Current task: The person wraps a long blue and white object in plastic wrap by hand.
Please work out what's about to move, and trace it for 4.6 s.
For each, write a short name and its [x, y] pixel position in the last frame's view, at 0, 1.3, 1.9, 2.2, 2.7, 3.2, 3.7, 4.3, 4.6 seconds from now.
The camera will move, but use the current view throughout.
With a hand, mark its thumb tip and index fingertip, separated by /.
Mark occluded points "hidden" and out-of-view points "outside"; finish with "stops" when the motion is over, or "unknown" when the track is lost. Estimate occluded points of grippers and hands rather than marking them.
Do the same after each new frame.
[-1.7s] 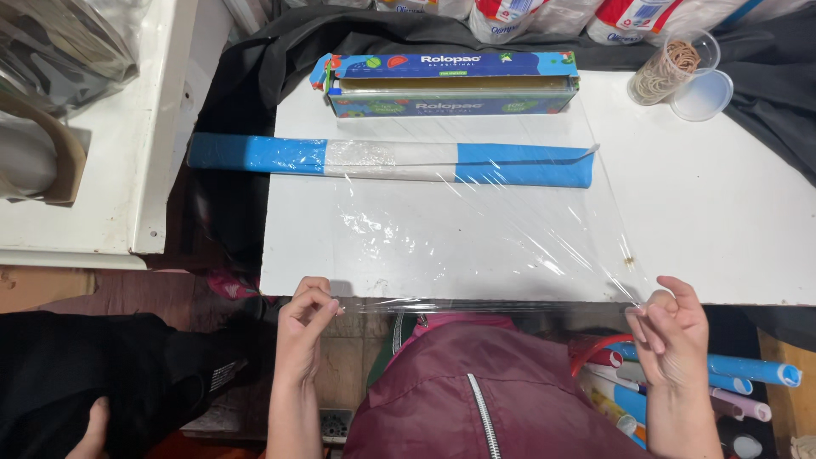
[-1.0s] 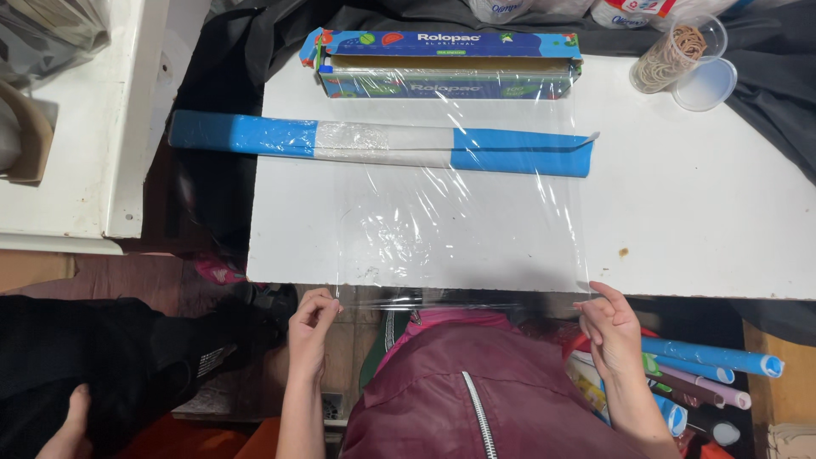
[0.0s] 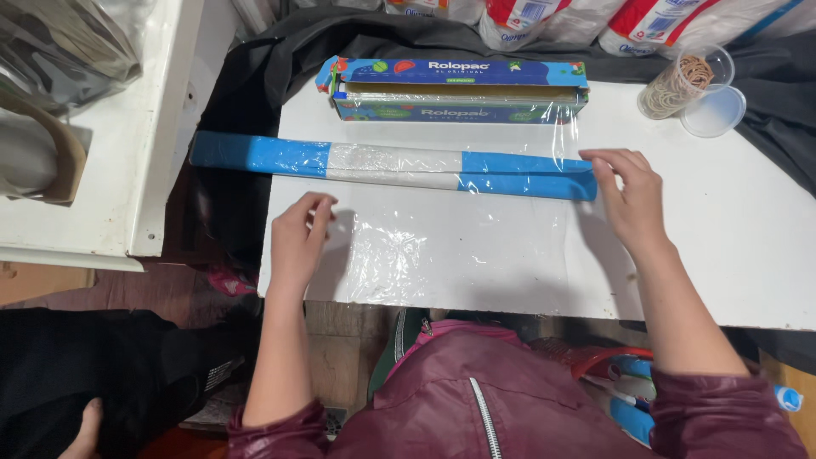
left hand: [327, 200]/[336, 203] [360, 90]/[364, 84] [386, 69]/[382, 82] [395, 77]/[386, 85] [398, 88]/[390, 83] [410, 88]/[399, 80] [432, 87]/[424, 80] [440, 87]/[424, 67] [438, 76]/[423, 62]
right hand: [595, 158]/[581, 155] [562, 81]/[564, 87] [510, 73]/[517, 84] [502, 81]/[515, 86] [502, 93]/[512, 87] [504, 93]/[516, 82] [499, 88]/[508, 83] [490, 74]/[495, 78] [492, 100]/[501, 83]

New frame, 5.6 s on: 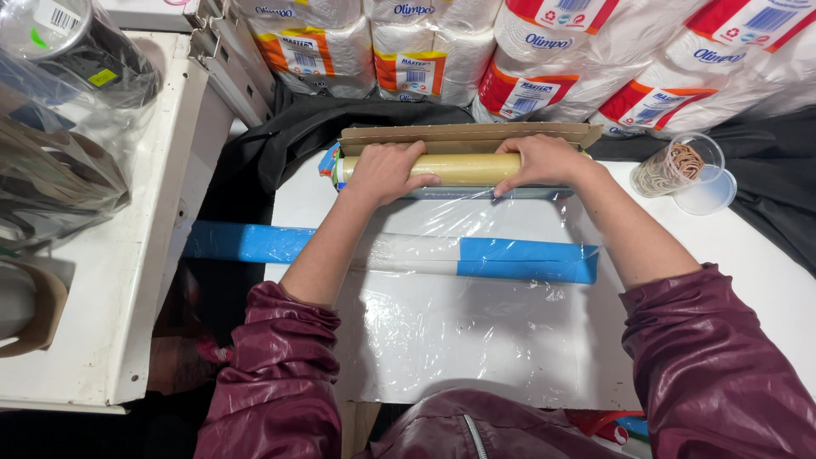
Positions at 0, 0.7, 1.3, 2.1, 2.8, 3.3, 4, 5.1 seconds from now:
blue Rolopac box: [459, 187] [461, 177] [479, 186] [471, 195] [470, 187] [469, 187] [473, 190] [467, 185]
yellowish plastic wrap roll: [459, 170] [467, 162] [478, 170] [471, 179] [471, 169] [470, 170] [475, 166] [470, 162]
left hand: [439, 178]/[418, 158] [441, 172]/[424, 158] [386, 148]/[388, 147] [342, 197]/[338, 179] [338, 168]/[339, 161] [346, 167]/[341, 161] [358, 159]/[364, 154] [357, 155]/[351, 166]
right hand: [491, 196]/[497, 162] [576, 168]/[598, 164] [586, 155]/[607, 159] [592, 160]/[615, 174] [595, 160]/[606, 164] [593, 167]/[606, 162] [593, 167]/[625, 142] [583, 163]/[613, 132]

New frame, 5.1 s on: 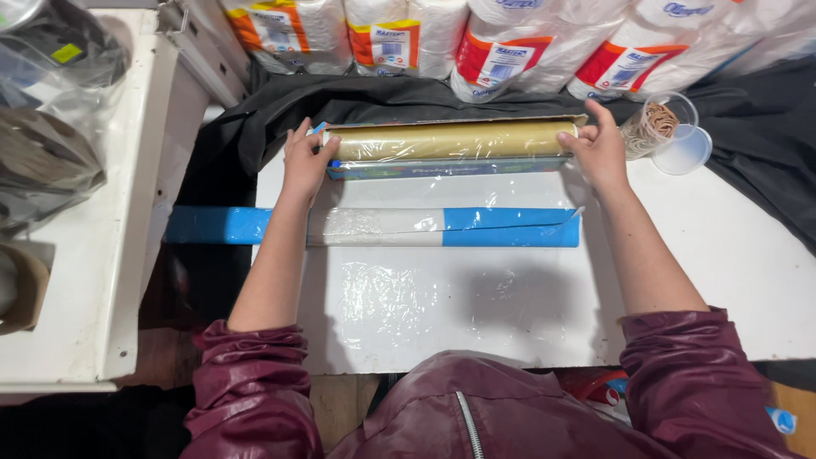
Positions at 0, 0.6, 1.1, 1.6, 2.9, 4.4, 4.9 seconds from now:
clear plastic wrap sheet: [453, 273] [453, 273] [453, 273] [454, 273] [447, 276] [428, 267] [444, 271]
left hand: [337, 138]/[332, 150] [331, 135]/[327, 136] [322, 150]/[317, 142] [342, 176]/[329, 173] [336, 180]/[326, 176] [331, 169]/[330, 171] [333, 171]/[333, 173]
right hand: [562, 136]/[590, 103] [568, 128]/[587, 108] [570, 134]/[583, 119] [556, 179]/[580, 174] [436, 196]/[432, 180] [337, 165]/[333, 164] [397, 163]/[392, 163]

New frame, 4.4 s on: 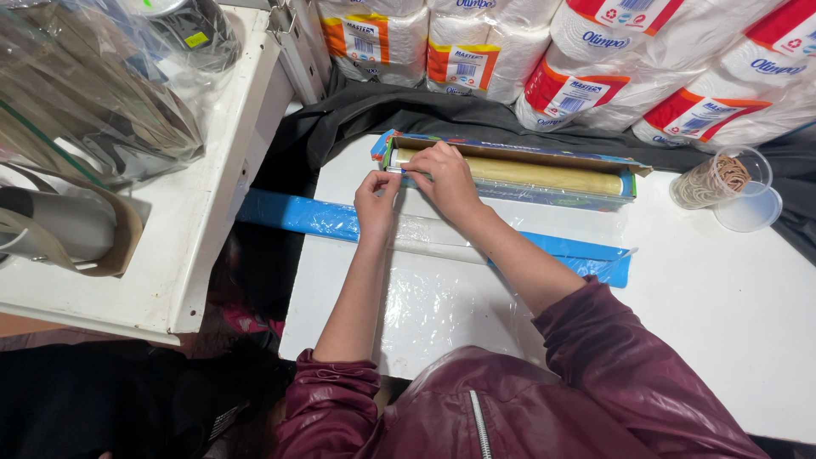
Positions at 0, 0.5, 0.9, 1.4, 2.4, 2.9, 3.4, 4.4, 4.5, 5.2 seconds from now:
clear plastic wrap sheet: [478, 280] [490, 287] [488, 288] [490, 289] [496, 290] [502, 295] [492, 303] [486, 302] [485, 302] [492, 302]
left hand: [399, 173]/[397, 175] [401, 176]/[400, 178] [403, 174]/[402, 176] [405, 174]/[403, 176] [413, 185]/[412, 188] [426, 242]/[423, 243] [411, 255]/[410, 259] [401, 233]/[401, 236] [395, 230]/[396, 230] [408, 225]/[407, 223]
right hand: [408, 171]/[404, 169] [464, 177]/[460, 176] [535, 184]/[530, 182] [600, 195]/[596, 189] [639, 197]/[637, 195] [636, 194]/[632, 193] [539, 184]/[540, 184] [521, 289]/[500, 241] [569, 281]/[571, 259] [590, 255]/[590, 211]

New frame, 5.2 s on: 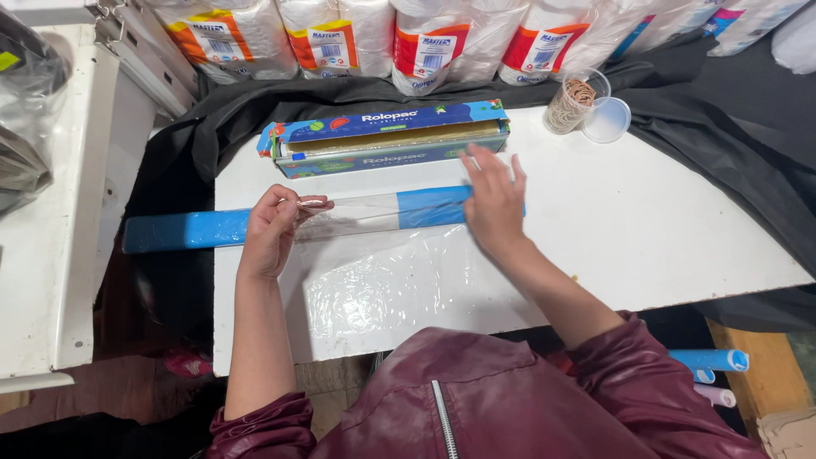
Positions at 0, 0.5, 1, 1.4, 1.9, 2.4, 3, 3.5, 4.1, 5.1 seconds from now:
clear plastic wrap sheet: [405, 261] [420, 261] [420, 240] [418, 237] [416, 244] [419, 239] [415, 239] [416, 236] [418, 232] [422, 231]
left hand: [294, 204]/[296, 204] [303, 195]/[301, 197] [310, 160]/[309, 161] [309, 169]/[308, 178] [291, 194]/[285, 187] [304, 174]/[299, 170] [289, 177]/[298, 167] [315, 197]/[316, 180] [323, 177]/[322, 165] [320, 189]/[337, 180]
right hand: [479, 195]/[462, 153] [554, 180]/[553, 176] [532, 143]/[534, 142] [517, 157]/[516, 156] [527, 189]/[533, 185] [506, 216]/[527, 216] [510, 191]/[520, 200] [501, 204]/[521, 202] [483, 161]/[510, 179] [539, 159]/[535, 165]

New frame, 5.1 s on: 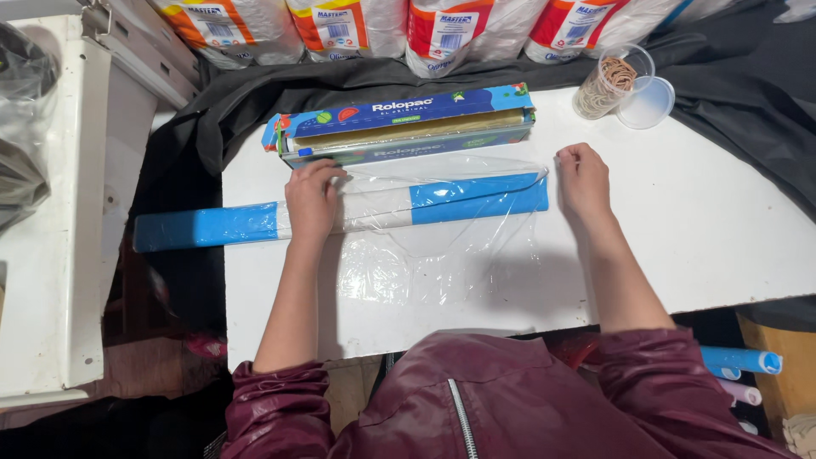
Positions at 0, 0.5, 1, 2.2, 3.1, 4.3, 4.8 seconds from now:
left hand: [328, 186]/[345, 176] [351, 257]/[332, 254] [337, 262]/[338, 264] [385, 220]/[388, 198] [440, 216]/[442, 184] [372, 229]/[369, 186] [346, 197]/[336, 203]
right hand: [566, 151]/[561, 156] [531, 248]/[543, 248] [529, 256]/[551, 246] [553, 143]/[561, 153] [539, 150]/[548, 143] [493, 217]/[491, 183] [489, 223]/[487, 184]

